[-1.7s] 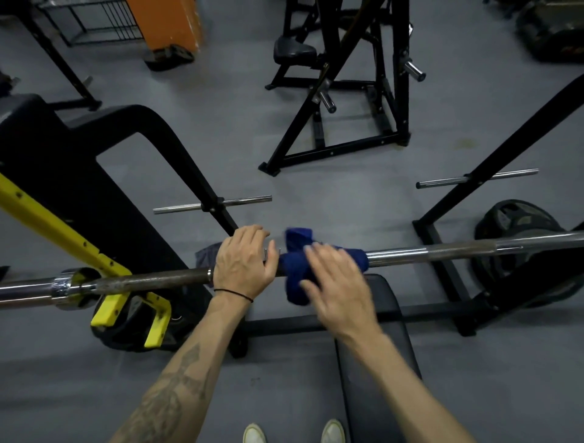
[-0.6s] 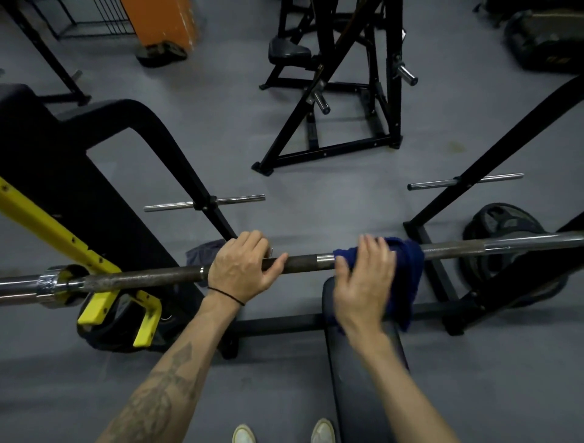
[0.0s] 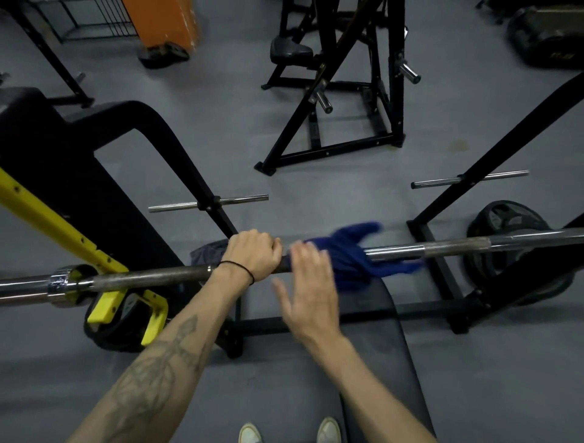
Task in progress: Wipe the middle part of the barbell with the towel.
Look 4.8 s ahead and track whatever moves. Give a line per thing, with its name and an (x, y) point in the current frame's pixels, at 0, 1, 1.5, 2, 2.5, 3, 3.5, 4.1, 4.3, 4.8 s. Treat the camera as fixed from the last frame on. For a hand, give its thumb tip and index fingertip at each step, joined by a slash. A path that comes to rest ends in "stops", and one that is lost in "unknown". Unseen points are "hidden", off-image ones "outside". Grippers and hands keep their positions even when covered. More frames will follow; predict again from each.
blue towel: (347, 258) (332, 259) (363, 260) (404, 255) (386, 265) (354, 259) (332, 265) (363, 260) (343, 269) (329, 265)
left hand: (278, 231)/(263, 248) (285, 245)/(273, 222) (284, 243)/(270, 240) (281, 234)/(266, 255) (289, 239)/(273, 250) (287, 240)/(277, 226) (289, 242)/(279, 210) (290, 241)/(281, 213) (290, 243)/(282, 216) (289, 242)/(282, 221)
right hand: (279, 270)/(300, 243) (326, 273)/(336, 243) (364, 260)/(377, 238) (386, 248)/(402, 237) (331, 256)/(350, 239) (296, 271)/(315, 241) (326, 278)/(330, 246) (348, 262)/(367, 240) (300, 279)/(313, 246) (293, 281)/(306, 248)

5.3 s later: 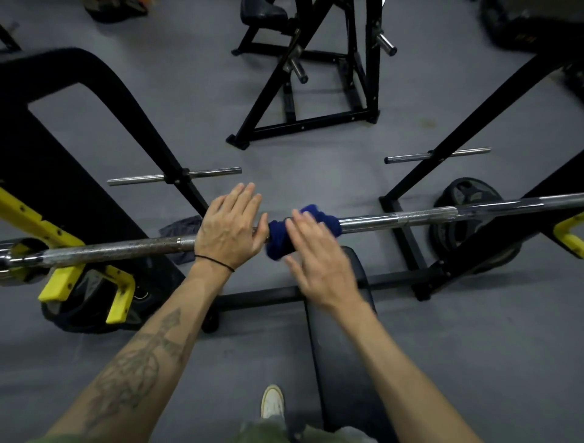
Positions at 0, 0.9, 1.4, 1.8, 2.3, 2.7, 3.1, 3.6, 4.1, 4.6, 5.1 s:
blue towel: (301, 230) (345, 233) (363, 230) (372, 228) (379, 235) (361, 235) (377, 231) (346, 235) (335, 234) (375, 227) (392, 229)
left hand: (262, 211)/(251, 191) (277, 208)/(269, 223) (276, 201)/(265, 223) (289, 204)/(274, 214) (283, 204)/(274, 204) (277, 204)/(273, 200) (279, 202)/(274, 204) (292, 209)/(269, 228) (290, 202)/(278, 217) (302, 213)/(285, 202) (296, 208)/(280, 212)
right hand: (288, 251)/(295, 217) (349, 230)/(360, 204) (350, 221)/(365, 204) (354, 221)/(368, 204) (325, 223)/(341, 204) (302, 229)/(321, 207) (312, 229)/(332, 205) (294, 245)/(307, 214) (337, 242)/(344, 210) (363, 225)/(380, 205) (335, 227)/(354, 203)

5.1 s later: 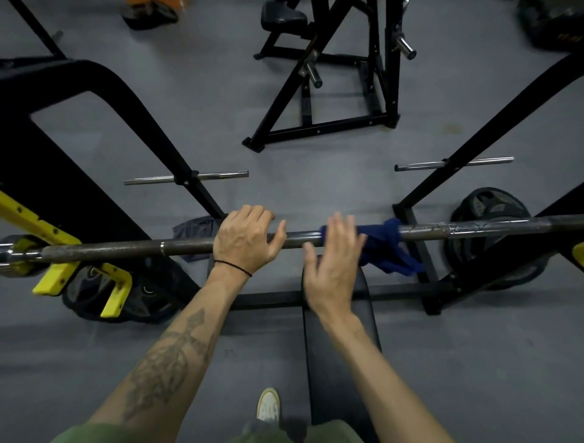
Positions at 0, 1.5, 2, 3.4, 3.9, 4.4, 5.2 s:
blue towel: (372, 245) (374, 241) (370, 242) (386, 230) (418, 239) (406, 239) (400, 238)
left hand: (278, 218)/(264, 220) (276, 216)/(265, 225) (291, 212)/(279, 233) (298, 217)/(284, 231) (298, 216)/(284, 231) (296, 218)/(283, 233) (307, 218)/(296, 230)
right hand: (313, 239)/(336, 216) (352, 239)/(376, 218) (305, 245)/(327, 219) (385, 246)/(406, 218) (382, 236)/(403, 217) (340, 237)/(362, 213) (329, 249)/(350, 218)

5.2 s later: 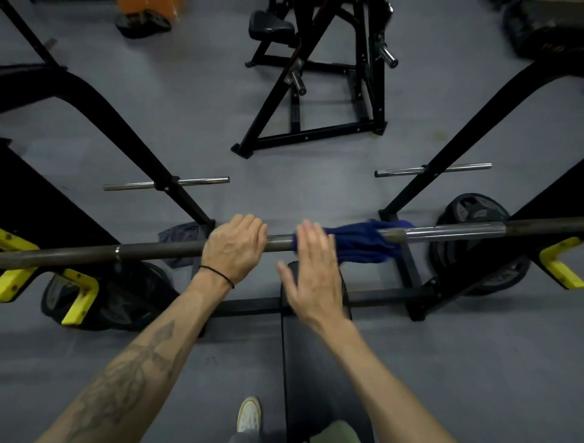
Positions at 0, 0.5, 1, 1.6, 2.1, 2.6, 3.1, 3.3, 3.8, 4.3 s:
blue towel: (354, 242) (349, 240) (359, 242) (384, 241) (357, 239) (350, 243) (377, 240) (380, 239) (358, 241) (337, 242)
left hand: (264, 222)/(255, 234) (300, 215)/(290, 231) (299, 208)/(285, 229) (303, 211)/(290, 231) (306, 211)/(290, 230) (302, 216)/(292, 233) (305, 216)/(293, 232) (307, 221)/(293, 234) (305, 217)/(292, 234) (304, 214)/(292, 233)
right hand: (284, 253)/(308, 222) (308, 256)/(316, 226) (369, 241)/(378, 218) (317, 240)/(340, 217) (320, 261)/(331, 227) (349, 249)/(360, 221) (384, 239)/(399, 217) (312, 249)/(335, 223) (303, 255)/(318, 226) (335, 254)/(345, 224)

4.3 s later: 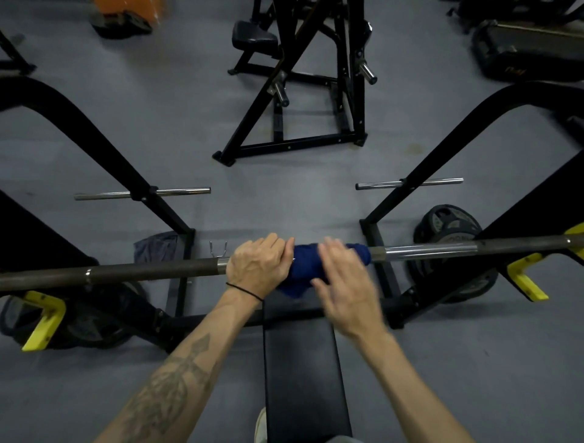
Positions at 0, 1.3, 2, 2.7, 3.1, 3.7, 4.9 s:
blue towel: (319, 263) (340, 253) (385, 262) (367, 263) (368, 259) (414, 265) (380, 261)
steel barbell: (349, 256) (345, 257) (341, 259) (338, 257) (335, 257) (335, 256) (342, 257)
left hand: (287, 235)/(275, 254) (283, 231)/(269, 250) (306, 258)/(304, 228) (305, 254)/(301, 232) (296, 264)/(293, 254) (298, 271)/(299, 246) (318, 250)/(298, 247)
right hand: (317, 275)/(327, 244) (346, 273)/(359, 241) (319, 269)/(345, 242) (362, 266)/(372, 237) (362, 266)/(371, 238) (369, 259)/(392, 238) (381, 263)/(395, 238)

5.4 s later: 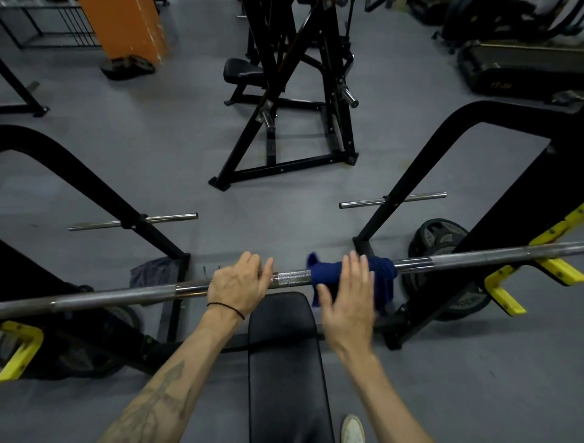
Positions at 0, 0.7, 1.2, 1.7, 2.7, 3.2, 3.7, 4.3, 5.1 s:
blue towel: (353, 278) (300, 285) (340, 276) (359, 278) (364, 278) (360, 277) (380, 278) (362, 275) (415, 277)
left hand: (269, 260)/(252, 276) (269, 262)/(258, 268) (267, 258)/(258, 260) (262, 255)/(257, 263) (261, 257)/(258, 266) (261, 257)/(257, 269) (260, 257)/(256, 272) (301, 253)/(294, 271) (302, 253)/(297, 270)
right hand: (325, 281)/(350, 257) (304, 297)/(314, 264) (341, 283)/(356, 255) (350, 277)/(365, 251) (330, 278)/(355, 257) (313, 277)/(335, 257) (324, 274)/(347, 258) (297, 286)/(316, 257) (355, 277)/(378, 254)

